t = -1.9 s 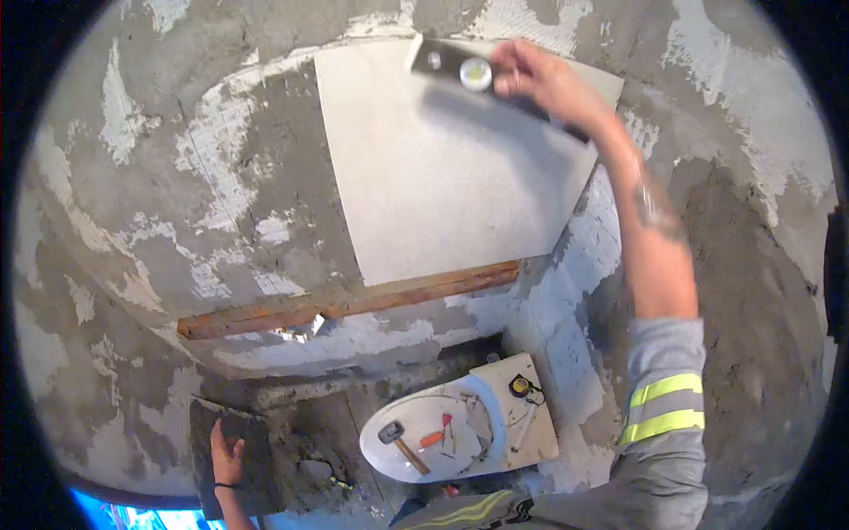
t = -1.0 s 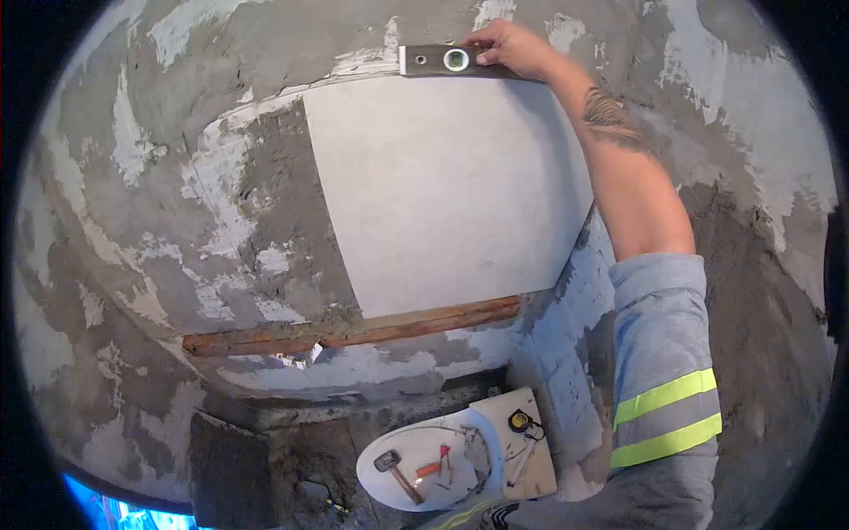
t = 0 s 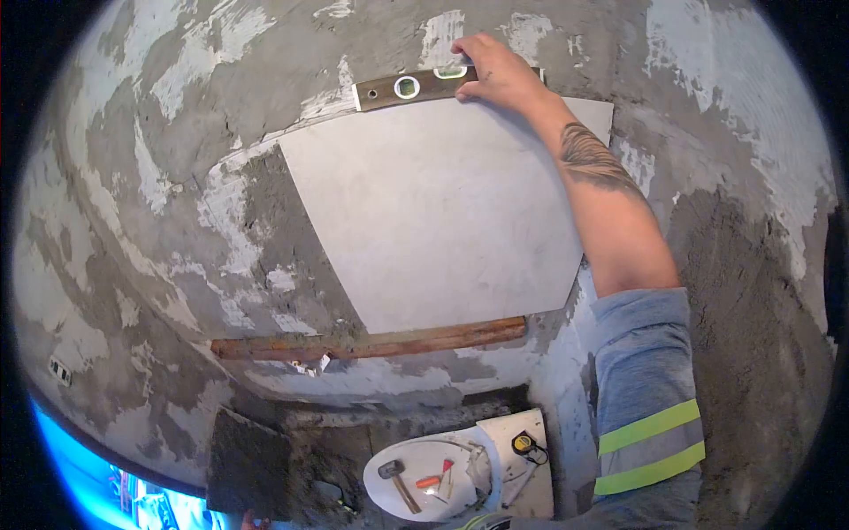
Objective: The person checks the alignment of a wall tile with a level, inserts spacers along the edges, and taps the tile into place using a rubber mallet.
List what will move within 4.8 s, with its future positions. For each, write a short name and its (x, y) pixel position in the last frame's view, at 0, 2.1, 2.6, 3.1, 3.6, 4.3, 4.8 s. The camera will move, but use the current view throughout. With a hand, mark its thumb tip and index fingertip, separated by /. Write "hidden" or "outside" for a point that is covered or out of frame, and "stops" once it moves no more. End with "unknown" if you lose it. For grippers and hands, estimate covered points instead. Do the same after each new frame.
spirit level: (450, 82) hidden (474, 471) (465, 480) stops
right hand: (463, 86)/(458, 45) (463, 239)/(470, 205) (467, 486)/(468, 484) (463, 483)/(469, 481) (542, 474)/(543, 472) outside outside

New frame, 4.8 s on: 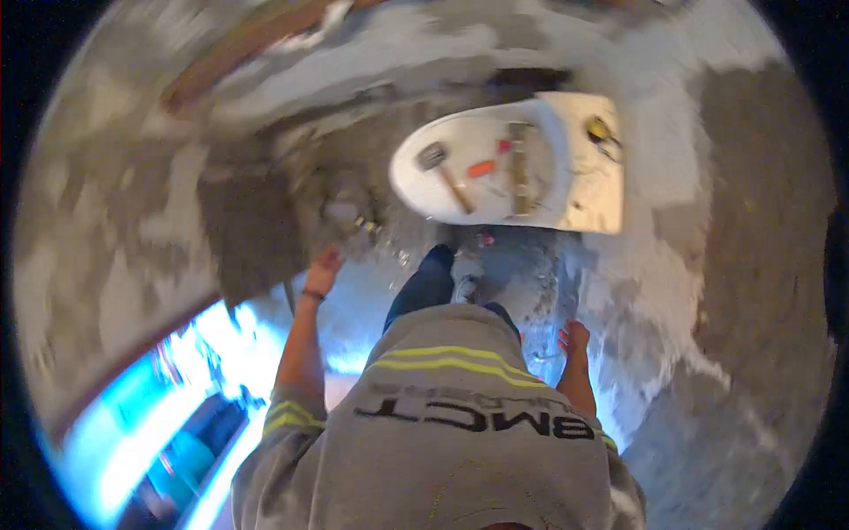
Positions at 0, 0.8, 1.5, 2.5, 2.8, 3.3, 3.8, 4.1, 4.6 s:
small white tile spacer: hidden hidden (525, 249) (505, 250) (496, 250) (558, 309) (567, 195) (581, 142) (627, 96)
left hand: (341, 257)/(335, 247) (360, 330)/(351, 321) (425, 242)/(425, 228) (416, 237)/(415, 224) (490, 260)/(495, 245) (551, 315)/(552, 303) (555, 204)/(569, 190) (569, 140)/(582, 129) (621, 93)/(624, 92)
right hand: (567, 315)/(567, 317) (517, 292)/(519, 287) (528, 250)/(530, 249) (525, 248)/(527, 248) (503, 249)/(504, 248) (565, 310)/(566, 296) (585, 200)/(585, 190) (595, 148)/(595, 139) (630, 101)/(630, 95)

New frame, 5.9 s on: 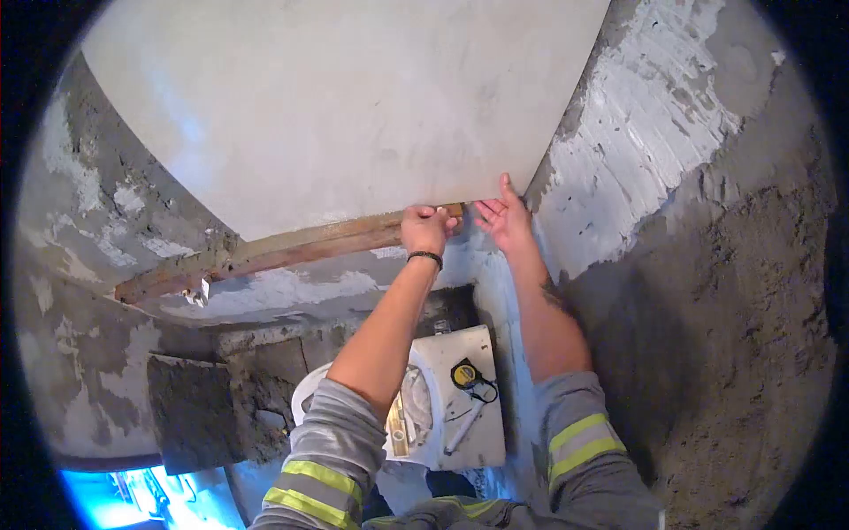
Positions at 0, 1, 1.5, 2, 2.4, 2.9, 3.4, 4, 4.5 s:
small white tile spacer: (442, 212) (444, 212) (446, 302) (401, 418) (368, 458) hidden hidden (468, 378) (498, 254)
left hand: (441, 205)/(441, 206) (440, 205)/(438, 211) (438, 299)/(439, 299) (395, 411)/(394, 408) (357, 446)/(364, 432) (145, 389)/(136, 371) (389, 388)/(402, 377) (507, 237)/(518, 235) (489, 251)/(499, 260)
right hand: (507, 173)/(488, 181) (507, 181)/(499, 185) (504, 186)/(485, 201) (406, 421)/(409, 413) (374, 457)/(376, 453) outside (455, 509)/(457, 502) (466, 383)/(469, 380) (504, 262)/(503, 261)

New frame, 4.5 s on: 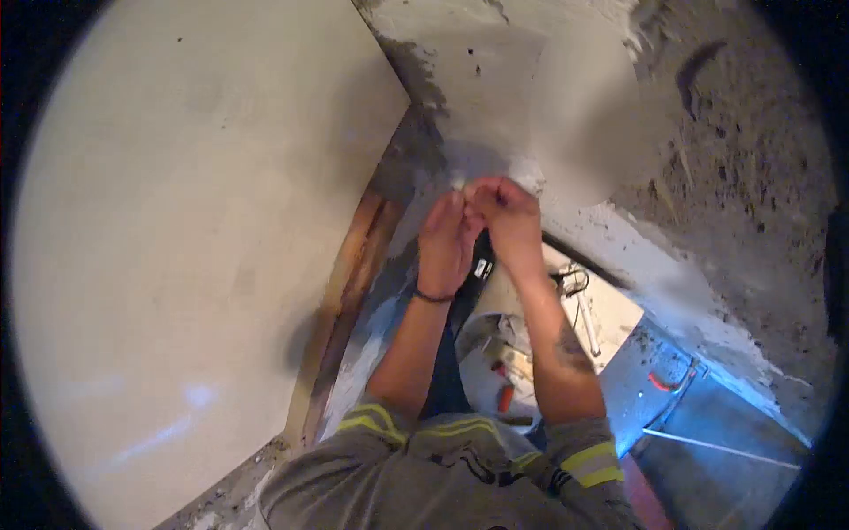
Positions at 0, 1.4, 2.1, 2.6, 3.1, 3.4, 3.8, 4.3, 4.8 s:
small white tile spacer: (460, 187) (383, 184) (438, 290) (429, 230) (392, 200) (387, 203) (374, 202) (368, 208) (373, 195)
left hand: (449, 196)/(467, 191) (403, 145)/(398, 135) (440, 296)/(421, 272) (404, 244)/(414, 238) (393, 204)/(395, 203) (383, 202)/(395, 203) (370, 204)/(385, 204) (359, 205)/(372, 206) (371, 196)/(378, 195)
right hand: (475, 189)/(472, 187) (392, 182)/(399, 186) (448, 289)/(442, 292) (419, 242)/(426, 248) (394, 104)/(390, 127) (394, 103)/(389, 124) (399, 107)/(387, 123) (395, 116)/(387, 127) (393, 119)/(394, 138)

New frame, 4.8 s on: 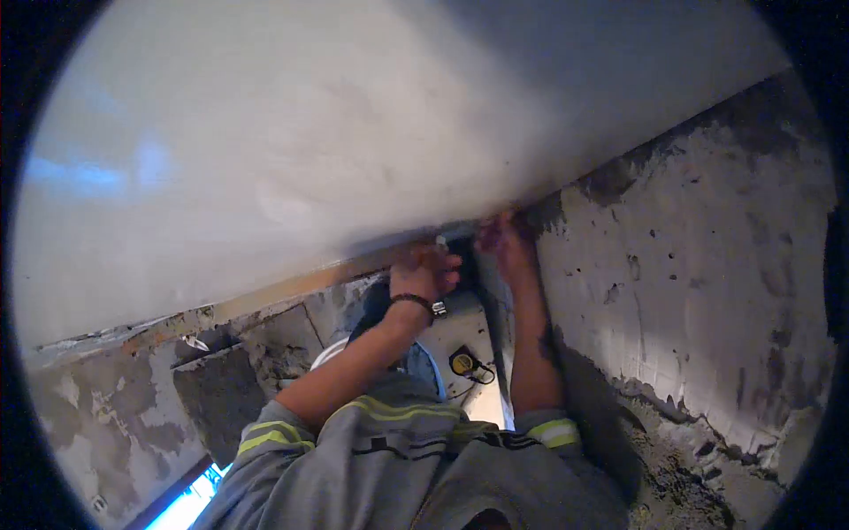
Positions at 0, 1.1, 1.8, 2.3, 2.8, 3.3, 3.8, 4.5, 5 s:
small white tile spacer: (440, 241) hidden hidden (450, 232) (448, 236) (446, 237) (442, 225) (440, 220) (444, 228)
left hand: (440, 242)/(442, 243) (491, 266)/(497, 250) (472, 234)/(499, 228) (480, 249)/(507, 245) (478, 239)/(491, 227) (465, 219)/(487, 216) (463, 231)/(485, 222) (464, 241)/(500, 245) (460, 233)/(489, 237)
right hand: (502, 211)/(487, 215) (486, 243)/(497, 234) (473, 228)/(483, 220) (450, 237)/(457, 233) (459, 237)/(456, 239) (453, 236)/(454, 236) (448, 225)/(450, 234) (445, 214)/(459, 217) (445, 228)/(456, 228)

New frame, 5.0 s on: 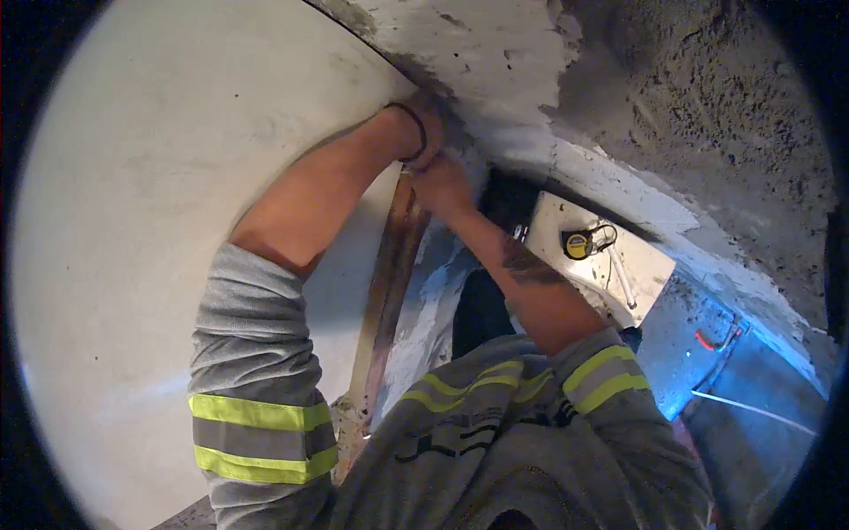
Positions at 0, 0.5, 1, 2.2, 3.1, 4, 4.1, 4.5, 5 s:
right hand: (402, 168)/(417, 161) (411, 167)/(419, 154) (423, 174)/(425, 177) (410, 168)/(418, 168) (409, 173)/(412, 167) (407, 176)/(414, 170) (407, 167)/(413, 165) (406, 171)/(414, 171) (402, 180)/(412, 168)

